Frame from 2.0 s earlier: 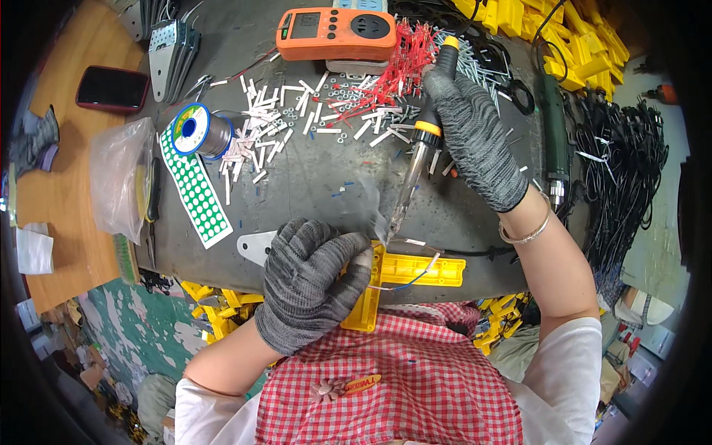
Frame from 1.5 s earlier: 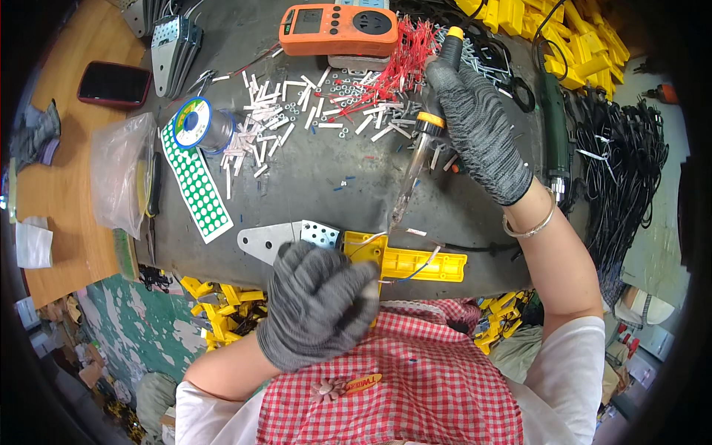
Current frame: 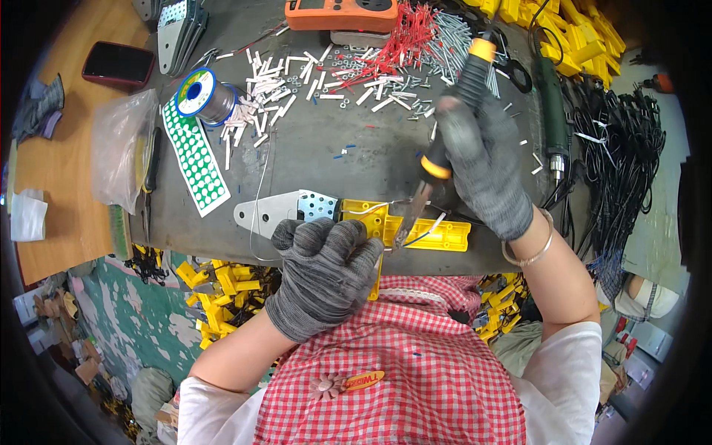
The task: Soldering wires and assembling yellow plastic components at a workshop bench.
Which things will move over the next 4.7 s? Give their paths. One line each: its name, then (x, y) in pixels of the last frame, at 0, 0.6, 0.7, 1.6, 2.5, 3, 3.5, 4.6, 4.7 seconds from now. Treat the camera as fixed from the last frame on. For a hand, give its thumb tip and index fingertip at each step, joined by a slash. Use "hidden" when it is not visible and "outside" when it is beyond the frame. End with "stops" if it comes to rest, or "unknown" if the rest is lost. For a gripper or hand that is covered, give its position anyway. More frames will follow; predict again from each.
black and yellow soldering iron: (441, 156) (494, 162) (511, 154) outside outside outside (499, 59) outside outside
yellow housing half with metal heating plate: (365, 222) (372, 216) (369, 220) (360, 225) (369, 243) (368, 236) (366, 235) (367, 236) (366, 242)
black power cord: (462, 218) hidden hidden (438, 208) (517, 212) (495, 216) stops
thin silver solder wire: (256, 211) (260, 190) stops
left hand: (365, 264)/(377, 244) (369, 265)/(374, 240) (364, 266)/(370, 243) (356, 243)/(349, 197) (368, 229)/(369, 207) (360, 230)/(363, 217) (362, 225)/(360, 218) (360, 229)/(358, 220) (360, 231)/(358, 223)
right hand: (434, 101)/(432, 112) (512, 123)/(510, 110) (545, 106)/(530, 100) (440, 189)/(434, 170) (408, 222)/(403, 211) outside (481, 25)/(487, 19) outside outside

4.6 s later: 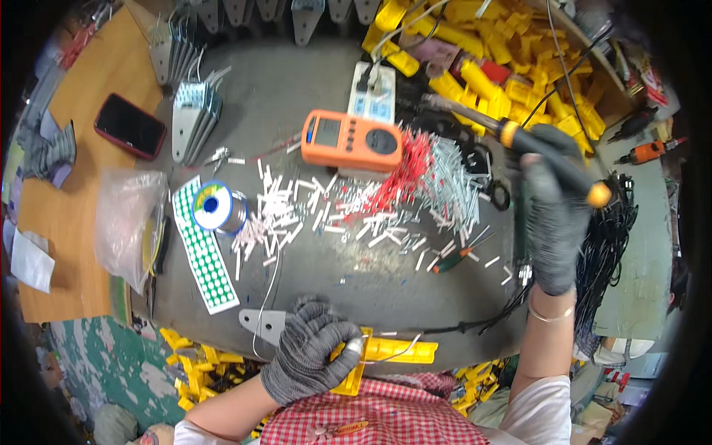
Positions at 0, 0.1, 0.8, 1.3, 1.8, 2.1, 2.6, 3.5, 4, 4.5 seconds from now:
black and yellow soldering iron: (514, 136) (493, 117) (437, 109) stops
black power cord: (465, 327) (465, 327) (499, 316) (478, 327) (477, 324) (484, 320) (477, 327) (465, 321) stops
left hand: (352, 343)/(351, 338) (352, 345)/(351, 340) (354, 343)/(356, 334) (356, 347)/(359, 335) (355, 347)/(359, 331) (355, 343)/(360, 330) (348, 361)/(354, 348) (344, 379)/(362, 365) (353, 374)/(367, 361) (355, 375)/(371, 358)
right hand: (525, 152)/(531, 130) (488, 139)/(497, 116) (404, 345)/(399, 329) (387, 340)/(385, 330) (387, 347)/(383, 332) (400, 361)/(396, 342) (392, 362)/(392, 350) (369, 346)/(363, 328) (445, 271)/(436, 258) (499, 391)/(439, 377)

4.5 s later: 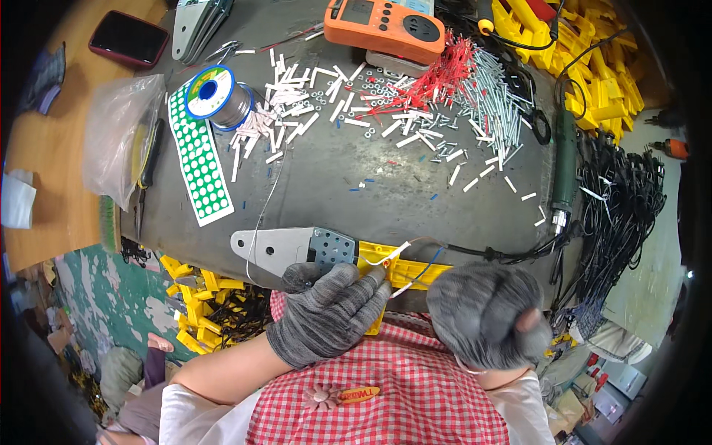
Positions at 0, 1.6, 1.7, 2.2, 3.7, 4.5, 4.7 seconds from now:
yellow housing half with metal heating plate: (373, 263) (395, 276) (394, 276) (397, 255) (370, 252) (374, 250) (377, 248)
yellow plastic housing cover: hidden hidden hidden hidden (504, 112) (488, 137) (488, 141)
black power cord: (492, 254) (500, 276) (501, 277) (488, 257) (520, 253) stops
left hand: (362, 308)/(383, 289) (412, 288)/(410, 235) (409, 285)/(405, 244) (394, 265)/(405, 253) (368, 310)/(374, 299) (371, 304)/(379, 291) (375, 303)/(382, 290)
right hand: (543, 348)/(477, 319) (472, 282)/(481, 258) (469, 286)/(478, 264) (481, 263)/(475, 243) (524, 143)/(515, 126) (521, 167)/(514, 125) (511, 170)/(517, 139)

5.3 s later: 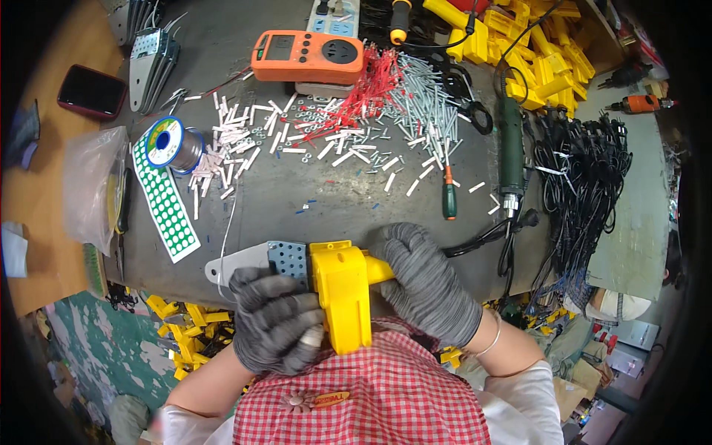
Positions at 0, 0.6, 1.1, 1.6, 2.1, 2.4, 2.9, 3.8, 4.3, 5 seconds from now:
yellow housing half with metal heating plate: (311, 265) (302, 262) (296, 270) stops
yellow plastic housing cover: (345, 280) (335, 268) (333, 266) (333, 266) (333, 266) (333, 266) (333, 266) (333, 266) (317, 276) (332, 280)
left hand: (320, 330)/(316, 317) (333, 281)/(317, 226) (366, 206)/(373, 175) (352, 180)/(359, 164) (365, 173)/(357, 164) (349, 182)/(338, 167) (317, 333)/(319, 314) (328, 254)/(340, 233) (317, 165)/(328, 150) (400, 246)/(399, 227)
right hand: (382, 286)/(372, 251) (371, 251)/(363, 228) (398, 167)/(388, 158) (410, 168)/(411, 163) (402, 170)/(399, 161) (371, 227)/(363, 216) (356, 278)/(344, 262) (357, 343)/(352, 329) (370, 269)/(372, 259) (397, 267)/(406, 261)

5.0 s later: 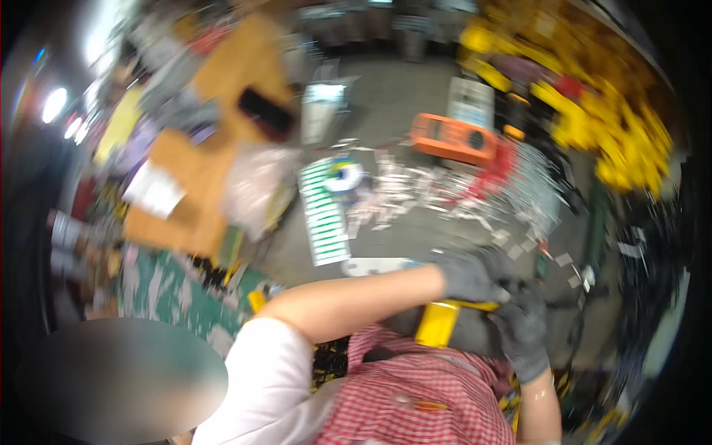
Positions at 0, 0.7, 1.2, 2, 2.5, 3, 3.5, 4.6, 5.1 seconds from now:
yellow housing half with metal heating plate: (389, 269) (411, 280) (416, 275) (403, 274) (395, 273) (378, 267) (375, 264) (405, 277) (408, 282)
yellow plastic housing cover: (442, 316) (452, 312) (464, 306) (452, 310) (461, 307) (451, 301) (448, 302) (443, 339) (477, 301)
dark green electric screwdriver: (596, 228) (596, 228) (596, 228) (596, 228) (596, 228) (596, 228) (596, 228) (596, 228) (617, 216)
left hand: (501, 299)/(504, 285) (475, 315)/(502, 289) (486, 311)/(504, 282) (495, 276)/(502, 264) (474, 293)/(497, 278) (476, 271)/(461, 269) (474, 261)/(468, 253) (495, 319)/(512, 259) (492, 307)/(497, 274)
right hand: (494, 317)/(502, 313) (497, 322)/(499, 314) (499, 320)/(504, 313) (497, 322)/(502, 316) (563, 235)/(563, 224) (571, 250)/(568, 235) (478, 309)/(485, 302) (482, 288)/(488, 279) (602, 212)/(611, 201)

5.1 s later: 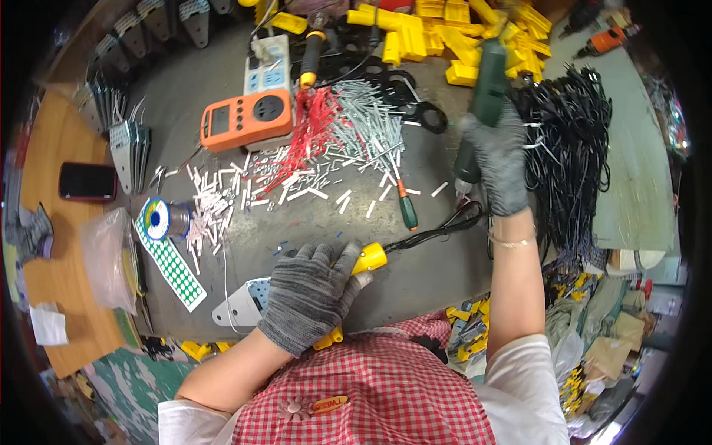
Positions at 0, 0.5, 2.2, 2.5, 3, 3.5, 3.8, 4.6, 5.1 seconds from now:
yellow housing half with metal heating plate: (265, 294) (266, 298) (231, 314) (231, 310) (232, 309) (234, 310) (231, 310) (281, 302) (281, 302)
yellow plastic housing cover: (345, 278) (337, 294) (317, 294) (316, 296) (314, 297) (316, 304) (312, 306) (315, 297) (315, 297)
dark green electric screwdriver: (482, 117) (493, 259) (407, 439) outside (364, 428) (377, 340) (353, 303) (278, 303) (426, 232)
left hand: (362, 280)/(350, 244) (366, 277)/(352, 248) (320, 295)/(287, 257) (327, 301)/(294, 260) (326, 301)/(299, 266) (325, 307)/(307, 264) (323, 302)/(305, 263) (285, 240)/(281, 229) (268, 230)/(259, 221)
right hand: (458, 119)/(468, 100) (384, 279)/(399, 234) (330, 374)/(323, 367) (302, 410)/(294, 397) (301, 396)/(300, 374) (291, 349)/(303, 304) (290, 325)/(290, 295) (307, 356)/(282, 248) (461, 202)/(445, 194)

